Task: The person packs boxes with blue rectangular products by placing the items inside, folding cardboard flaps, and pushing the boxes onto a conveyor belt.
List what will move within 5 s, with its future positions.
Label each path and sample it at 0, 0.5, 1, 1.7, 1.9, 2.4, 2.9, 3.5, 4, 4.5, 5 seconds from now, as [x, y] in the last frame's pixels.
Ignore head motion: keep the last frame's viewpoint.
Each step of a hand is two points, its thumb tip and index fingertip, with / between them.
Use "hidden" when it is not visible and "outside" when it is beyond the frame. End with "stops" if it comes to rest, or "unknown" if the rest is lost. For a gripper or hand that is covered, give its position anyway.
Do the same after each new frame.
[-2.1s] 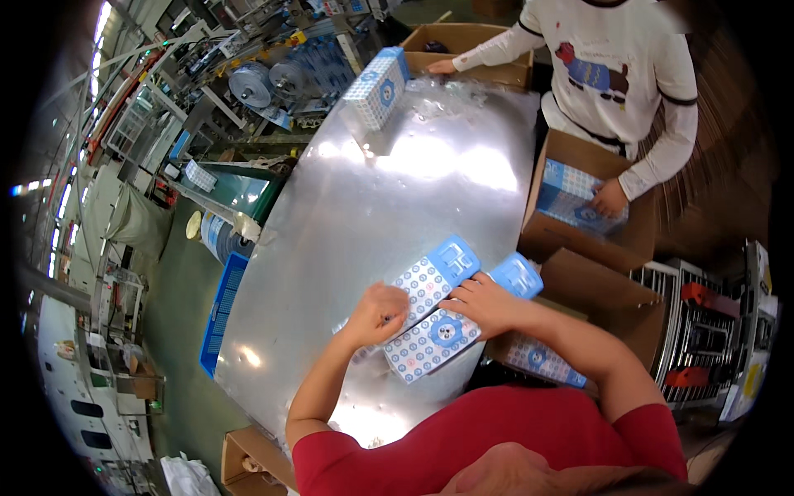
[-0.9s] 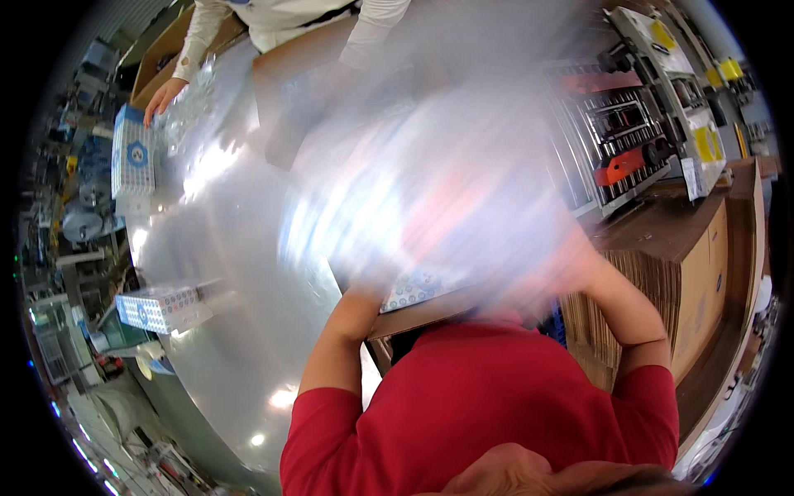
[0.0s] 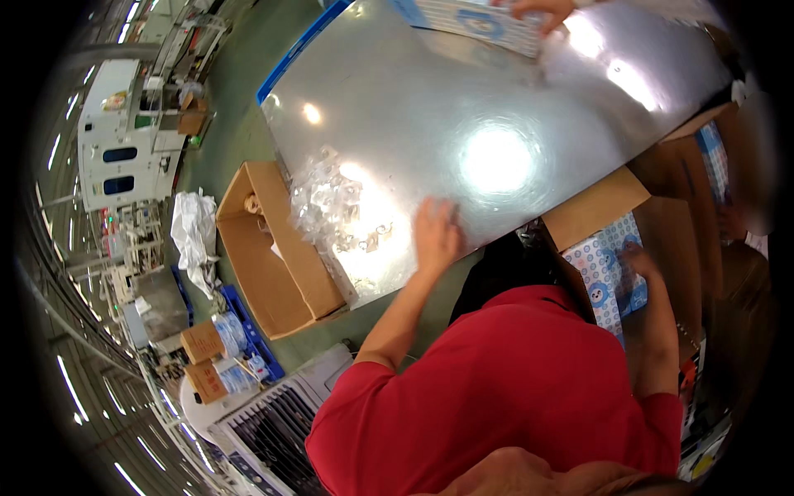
clear plastic adhesive hooks: [378, 233] [368, 232] [457, 171] [456, 181] [456, 183] [434, 198] [463, 180] [463, 180] [440, 187] hidden hidden
left hand: [447, 230]/[440, 207] [373, 232]/[354, 225] [462, 181]/[464, 167] [461, 192]/[461, 183] [451, 196]/[451, 189] [435, 195]/[436, 190] [388, 241]/[379, 231] [330, 257]/[323, 251] [437, 174]/[428, 162] [496, 172]/[493, 165] [503, 146]/[491, 150]
right hand: [617, 260]/[627, 240] [616, 277]/[620, 260] [601, 243]/[599, 224] [494, 196]/[467, 174] [487, 200]/[465, 172] [491, 199]/[467, 173] [513, 177]/[493, 152] [538, 193]/[525, 172] [620, 233]/[620, 214] [634, 301]/[641, 287] [639, 379]/[660, 389]

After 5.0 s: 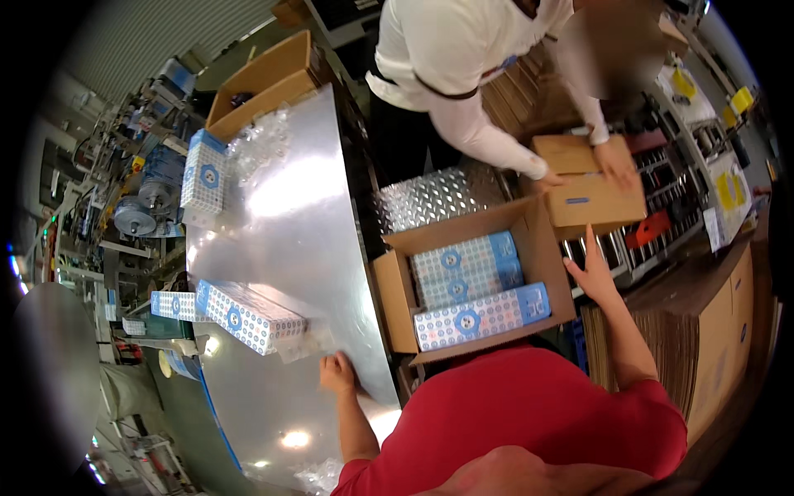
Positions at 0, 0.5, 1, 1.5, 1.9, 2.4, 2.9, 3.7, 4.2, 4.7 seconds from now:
brown cardboard box: [474, 279] [471, 287] [472, 288] [470, 274] [470, 274] [470, 274] [470, 274] [470, 274] [507, 275] [519, 278]
blue and white tissue pack: [257, 315] [257, 315] [257, 315] [357, 333] [348, 345] [351, 358] [616, 250] [464, 245] [506, 241] [506, 241]
blue and white tissue pack: [180, 305] [180, 305] [180, 305] [180, 305] [246, 295] [294, 328] [425, 239] [485, 312] [526, 299] [526, 299]
left hand: [338, 353]/[339, 362] [447, 285]/[448, 278] [329, 268]/[316, 254] [331, 369]/[308, 333] [245, 293]/[239, 286] [308, 330]/[282, 292] [402, 294]/[380, 244] [438, 280]/[427, 253] [453, 280]/[443, 254] [484, 320]/[479, 281]
right hand: [569, 260]/[586, 226] [554, 283]/[560, 253] [555, 283]/[565, 251] [371, 341]/[318, 334] [354, 354]/[312, 358] [360, 361]/[324, 382] [634, 266]/[619, 249] [485, 279]/[475, 244] [528, 291]/[537, 241] [533, 293]/[533, 245]

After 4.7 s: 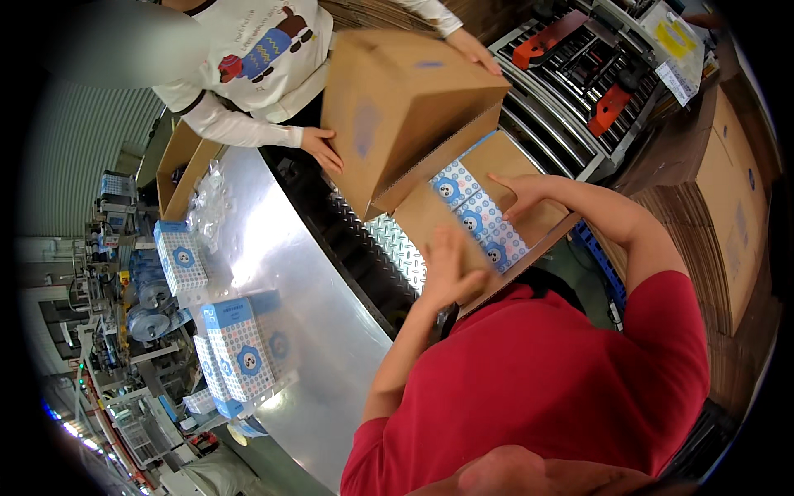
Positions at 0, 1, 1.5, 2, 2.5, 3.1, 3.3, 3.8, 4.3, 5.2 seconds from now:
brown cardboard box: [484, 217] [484, 196] [576, 52] [609, 46] [616, 55] hidden hidden hidden hidden hidden
brown cardboard box: [734, 198] [734, 198] [734, 198] [734, 198] [741, 204] [620, 213] [567, 120] [440, 62] [528, 219] [417, 268]
left hand: [468, 271]/[449, 235] [423, 243]/[401, 241] [511, 103]/[489, 100] [562, 87]/[545, 74] [467, 283]/[464, 280] [542, 216]/[547, 208] [457, 251]/[457, 228] [447, 364]/[448, 361] [461, 296]/[434, 283] [386, 328]/[377, 337]
right hand: [511, 223]/[493, 175] [504, 161]/[513, 146] [552, 69]/[546, 55] [628, 190]/[630, 174] [720, 184]/[722, 164] [632, 248]/[660, 227] [693, 227]/[688, 221] [652, 70]/[648, 64] [518, 197]/[522, 179] [480, 313]/[467, 308]

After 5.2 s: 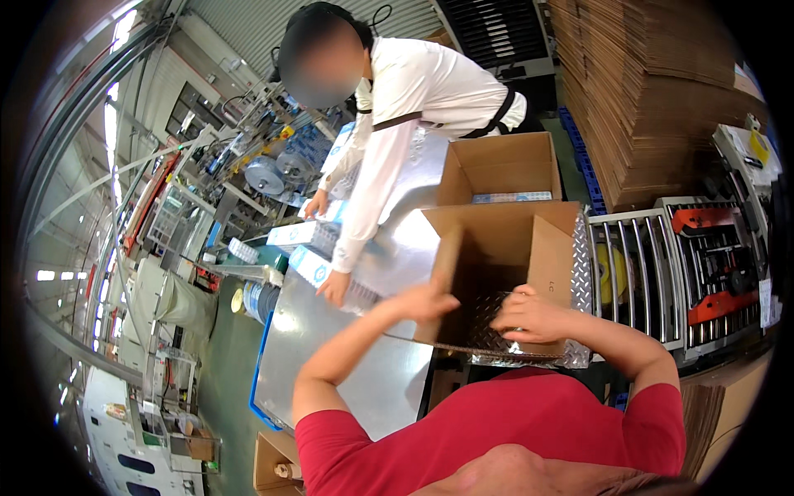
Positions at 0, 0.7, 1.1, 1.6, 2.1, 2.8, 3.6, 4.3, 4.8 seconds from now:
brown cardboard box: [502, 279] [502, 299] [586, 303] [544, 287] [564, 291] [538, 292] [519, 283] stops
blue and white tissue pack: hidden [332, 240] [332, 240] [332, 240] [332, 240] [364, 260] [379, 287] [623, 274] [522, 275]
blue and white tissue pack: hidden [293, 251] [293, 251] [293, 251] [293, 251] [293, 251] [362, 274] [521, 307] [529, 324]
left hand: [448, 300]/[434, 305] [440, 274]/[415, 255] [503, 313]/[499, 314] [605, 343]/[610, 310] [505, 323]/[506, 315] [405, 271]/[402, 262] [373, 293]/[367, 257] [514, 325]/[534, 293] [511, 349]/[519, 333]
right hand: [513, 341]/[509, 329] [547, 281]/[555, 253] [675, 286]/[662, 287] [613, 296]/[628, 260] [626, 286]/[627, 270] [566, 253]/[567, 223] [415, 301]/[388, 291] [665, 284]/[651, 269] [547, 302]/[517, 277]

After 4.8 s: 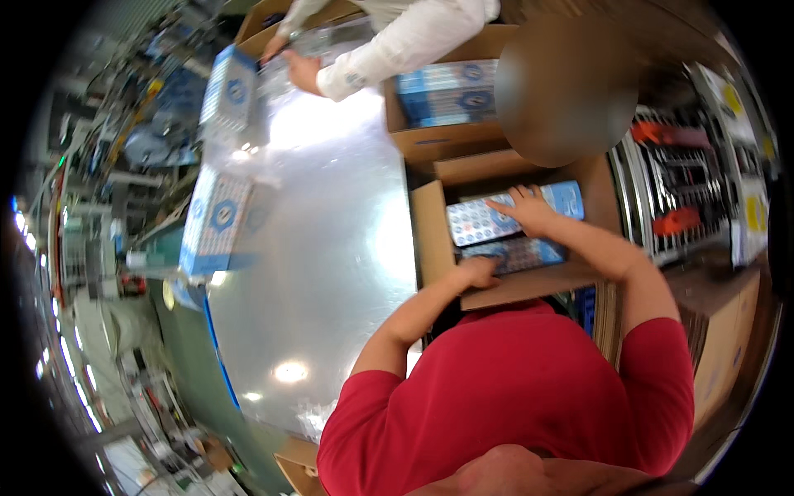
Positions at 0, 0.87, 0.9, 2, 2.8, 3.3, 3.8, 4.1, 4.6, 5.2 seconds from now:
blue and white tissue pack: [512, 213] [479, 229] stops
blue and white tissue pack: [512, 257] [479, 261] stops
clear plastic adhesive hooks: hidden hidden hidden [313, 397] [319, 348] [357, 316] [360, 321] [364, 319] [376, 287] [402, 274]
left hand: [496, 286]/[497, 263] [324, 261]/[306, 253] [328, 263]/[310, 255] [312, 394]/[299, 398] [309, 370]/[302, 342] [356, 323]/[335, 315] [353, 327]/[338, 321] [362, 322]/[345, 315] [374, 284]/[355, 276] [399, 279]/[393, 269]
right hand: [527, 228]/[491, 204] [460, 241]/[470, 233] [454, 241]/[462, 238] [474, 219]/[465, 207] [416, 267]/[398, 258] [385, 248]/[370, 231] [418, 227]/[405, 218] [461, 237]/[459, 236] [435, 241]/[433, 239] [444, 257]/[436, 250]

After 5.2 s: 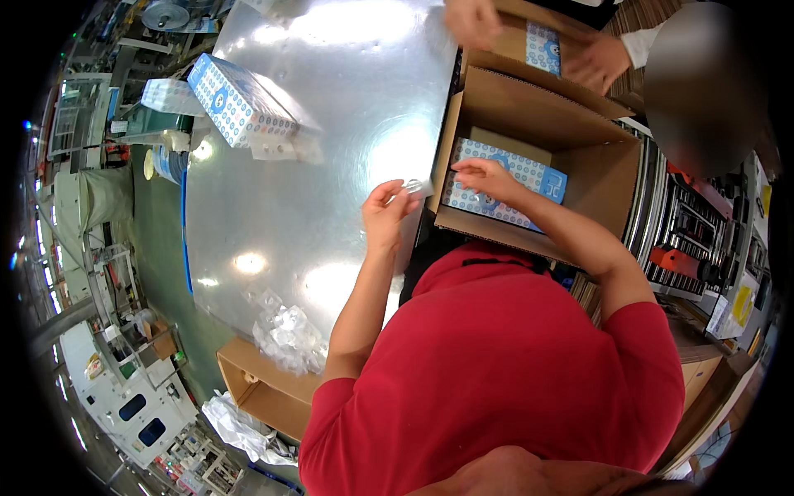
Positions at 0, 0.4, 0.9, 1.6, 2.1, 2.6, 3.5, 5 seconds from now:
blue and white tissue pack: [242, 103] [242, 103] [242, 103] [242, 103] [242, 103] [242, 103] [384, 189] [510, 158]
blue and white tissue pack: [171, 97] [171, 97] [171, 97] [171, 97] [171, 97] [171, 97] [243, 103] [507, 221]
blue and white tissue pack: hidden hidden hidden [162, 100] [162, 100] [162, 100] [162, 100] [232, 94]
clear plastic adhesive hooks: [413, 188] [493, 168] hidden hidden hidden hidden hidden hidden
clear plastic adhesive hook: hidden hidden [257, 309] [311, 248] [491, 163] hidden hidden hidden
left hand: [408, 193]/[405, 180] [332, 215]/[328, 207] [263, 305]/[253, 304] [304, 255]/[300, 244] [371, 197]/[372, 189] [283, 147]/[257, 129] [248, 102]/[215, 83] [263, 88]/[231, 70]
right hand: [461, 187]/[454, 177] [491, 173]/[487, 168] [512, 186]/[509, 176] [495, 173]/[490, 163] [497, 160]/[492, 152] [487, 192]/[470, 183] [392, 188]/[350, 162] [516, 171]/[512, 139]

